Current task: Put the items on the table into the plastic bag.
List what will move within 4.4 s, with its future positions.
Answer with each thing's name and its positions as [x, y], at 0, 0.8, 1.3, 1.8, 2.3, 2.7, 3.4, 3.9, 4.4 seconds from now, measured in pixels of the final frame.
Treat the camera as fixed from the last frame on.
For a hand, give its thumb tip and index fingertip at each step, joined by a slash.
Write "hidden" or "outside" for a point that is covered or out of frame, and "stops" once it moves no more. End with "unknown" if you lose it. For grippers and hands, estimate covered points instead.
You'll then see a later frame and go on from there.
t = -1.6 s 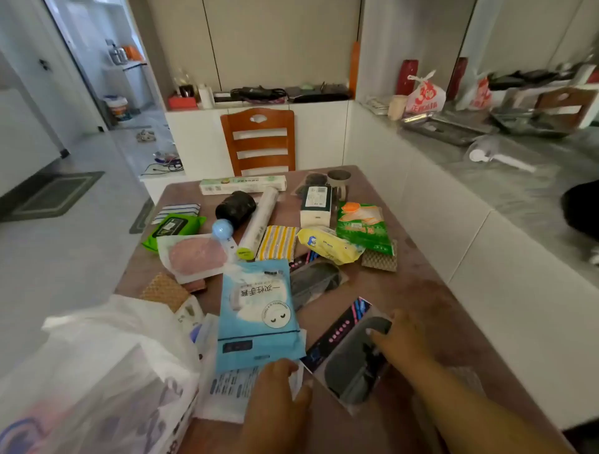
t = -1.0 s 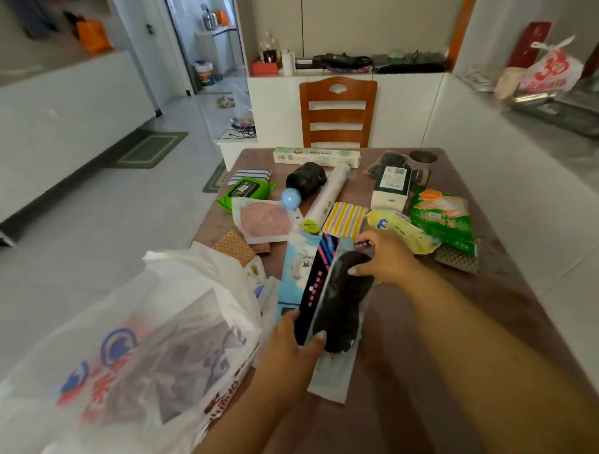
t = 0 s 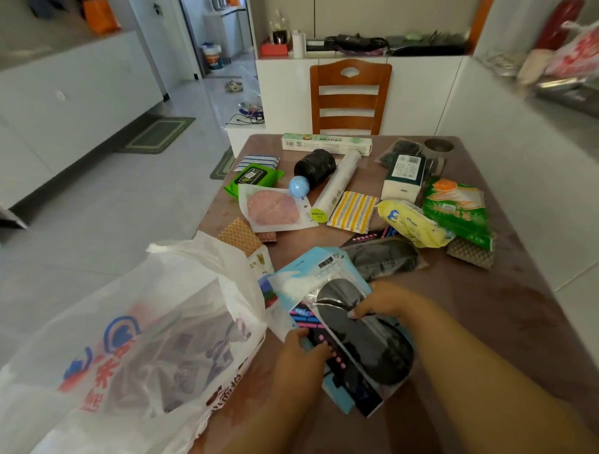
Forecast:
white plastic shopping bag: [154, 346] [154, 346] [162, 404] [164, 403] [171, 395] [180, 381] [183, 372] [184, 380] [186, 354]
packaged black eye mask: [354, 342] [215, 245] [213, 313] [232, 324] [222, 343] stops
light blue flat packet: [314, 290] [97, 224] [100, 323] [102, 353] [147, 361] stops
white translucent flat packet: [279, 318] outside hidden hidden hidden hidden hidden hidden hidden
small colourful printed sachet: [263, 273] [263, 273] [263, 273] [263, 273] [263, 273] [271, 282] [200, 222] hidden hidden
left hand: [327, 351]/[318, 335] [89, 376]/[83, 343] [81, 400]/[100, 381] [49, 404]/[71, 392] [74, 363]/[86, 370] [145, 305]/[151, 295] [59, 363]/[72, 337] [54, 336]/[66, 313] [71, 282]/[86, 264]
right hand: [347, 319]/[355, 308] [185, 248]/[190, 207] [175, 321]/[172, 287] [187, 348]/[173, 308] [260, 249]/[262, 256] [263, 282]/[273, 285] [212, 213]/[224, 218] [195, 297]/[211, 265] [250, 224]/[252, 234]

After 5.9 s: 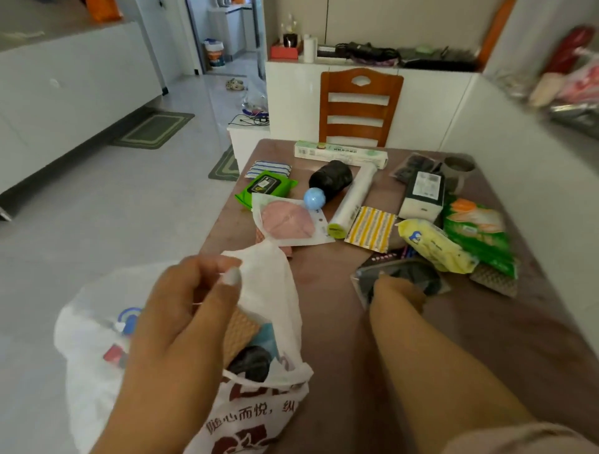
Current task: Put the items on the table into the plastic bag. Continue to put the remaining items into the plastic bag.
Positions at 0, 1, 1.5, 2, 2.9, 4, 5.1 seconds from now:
white plastic shopping bag: [239, 374] [216, 320] [216, 320] [216, 320] [216, 320] [212, 401] [320, 301]
packaged black eye mask: [401, 276] [358, 276] [340, 282] [395, 332] [446, 385] [232, 392] [347, 293]
yellow striped scouring pad: [372, 228] [372, 228] [373, 230] [397, 298] [457, 390] hidden hidden
grey-purple scouring pad: hidden hidden hidden outside [553, 438] [161, 405] [355, 312]
left hand: [235, 258]/[247, 263] [363, 277]/[342, 283] [342, 289]/[333, 286] [415, 297]/[394, 301] [473, 396]/[451, 394] [130, 377]/[126, 402] [283, 243]/[273, 249]
right hand: [383, 271]/[407, 298] [361, 273]/[359, 283] [375, 236]/[386, 240] [432, 298]/[439, 309] [539, 396]/[535, 386] [188, 388]/[192, 339] [422, 231]/[423, 244]

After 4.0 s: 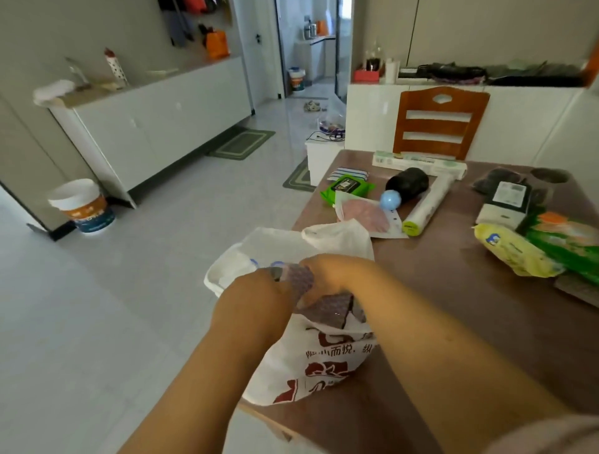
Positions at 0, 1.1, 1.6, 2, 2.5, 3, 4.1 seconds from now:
white plastic shopping bag: [304, 332] [390, 286] [389, 299] [396, 299] [401, 305] [396, 303] [400, 312]
packaged black eye mask: [332, 311] [415, 278] stops
grey-purple scouring pad: [304, 286] [435, 263] stops
yellow wet wipes pack: [518, 250] [518, 250] [518, 250] [518, 250] [518, 250] [518, 250] [498, 234]
left hand: [279, 274]/[273, 291] [372, 219]/[362, 224] [409, 231]/[401, 235] [414, 225]/[423, 228] [409, 226]/[403, 248] [383, 227]/[365, 246] [450, 194]/[449, 206]
right hand: [298, 307]/[297, 280] [500, 224]/[500, 238] [450, 229]/[445, 242] [431, 234]/[426, 245] [421, 228]/[405, 260] [449, 215]/[440, 236] [525, 216]/[518, 222]

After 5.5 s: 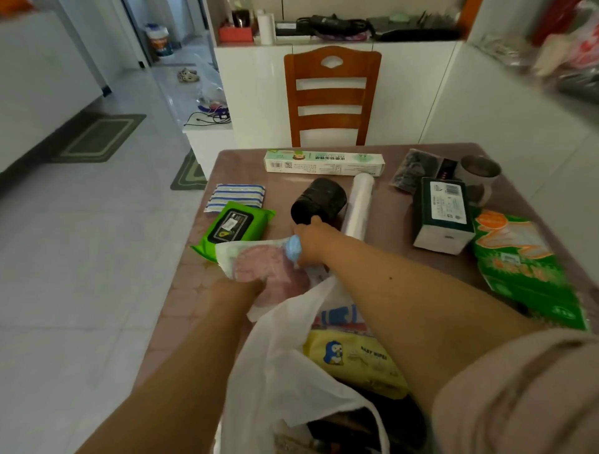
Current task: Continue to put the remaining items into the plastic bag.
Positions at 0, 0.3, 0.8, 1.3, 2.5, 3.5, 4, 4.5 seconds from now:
white plastic shopping bag: [309, 379] [309, 379] [309, 379] [318, 373] [321, 386] [323, 361] stops
packaged round pink mat: [269, 271] [253, 217] [317, 226] [380, 264] [308, 374] [314, 388] stops
small blue ball: [296, 249] [305, 217] [385, 259] [444, 292] [309, 407] [263, 384] stops
reddish scouring pad: hidden [280, 280] [376, 302] [442, 341] hidden [394, 430] stops
green wet wipes pack: [233, 229] [233, 229] [233, 229] [233, 229] [233, 229] [233, 229] [241, 225] [258, 236]
black roll of bin bags: [319, 203] [319, 203] [319, 203] [319, 203] [319, 203] [319, 203] [315, 205] [304, 221]
left hand: [268, 277]/[249, 283] [253, 224]/[238, 224] [331, 253]/[326, 249] [383, 380]/[349, 340] [228, 361]/[286, 360] [223, 214]/[239, 239] [257, 254]/[204, 218] [257, 244]/[246, 243]
right hand: [297, 265]/[300, 233] [293, 221]/[308, 214] [383, 250]/[375, 264] [451, 302]/[427, 268] outside/[300, 414] [326, 228]/[329, 225] [302, 214]/[328, 168] [299, 221]/[310, 197]

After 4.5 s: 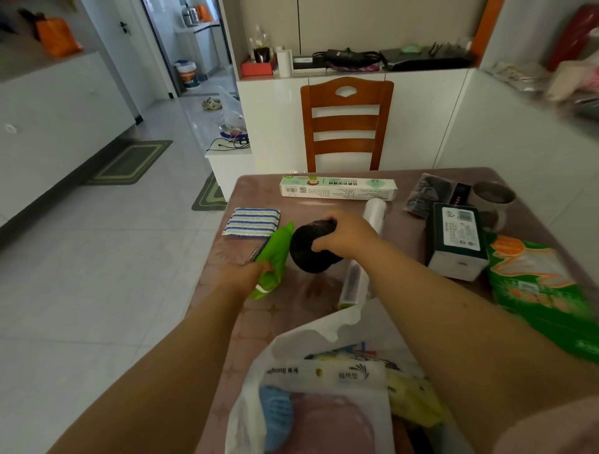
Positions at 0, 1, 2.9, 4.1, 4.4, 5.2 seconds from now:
white plastic shopping bag: [332, 388] [337, 448] [353, 417] outside outside outside
green wet wipes pack: [272, 259] outside stops
black roll of bin bags: [316, 246] [375, 413] [313, 428] stops
long white roll with green end: [362, 255] [362, 255] [362, 255] outside outside outside
left hand: [271, 268]/[261, 267] [322, 445]/[284, 362] [301, 299]/[351, 293] [213, 349]/[287, 314] [173, 412]/[275, 343] outside/[265, 413]
right hand: [311, 247]/[322, 223] [371, 426]/[390, 363] [395, 278]/[402, 283] outside unknown

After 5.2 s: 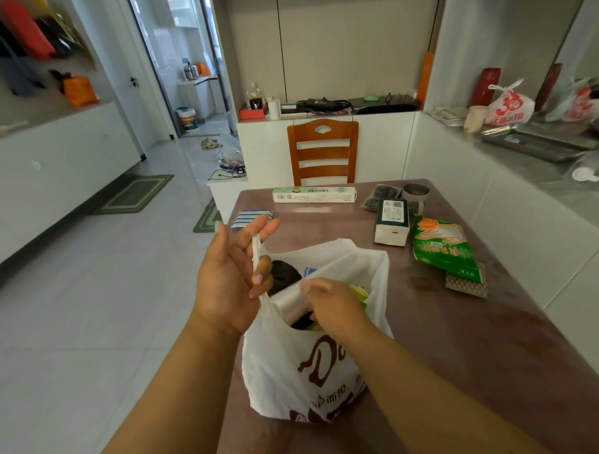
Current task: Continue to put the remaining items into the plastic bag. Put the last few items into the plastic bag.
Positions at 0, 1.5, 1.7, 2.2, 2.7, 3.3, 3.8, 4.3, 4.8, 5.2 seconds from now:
white plastic shopping bag: [314, 342] [321, 326] [323, 326] [322, 325] [324, 327] [323, 329] [324, 318] [322, 264] [330, 266] [338, 246]
long white roll with green end: [316, 288] [326, 281] [326, 281] [326, 281] [318, 278] [323, 280] [330, 280] [330, 249] stops
left hand: [224, 223]/[270, 217] [241, 190]/[277, 185] [237, 192]/[274, 186] [237, 194]/[272, 188] [330, 236]/[331, 245] [331, 252]/[340, 261] [330, 247]/[346, 261] [272, 104]/[309, 119] [292, 189]/[271, 179] [290, 171]/[303, 171]
right hand: [308, 285]/[299, 295] [380, 270]/[375, 270] [361, 232]/[372, 239] [356, 220]/[372, 236] [359, 214]/[350, 238] [345, 257]/[345, 274] [391, 198]/[386, 202] [399, 142]/[379, 142] [426, 187]/[424, 187] [377, 223]/[407, 221]

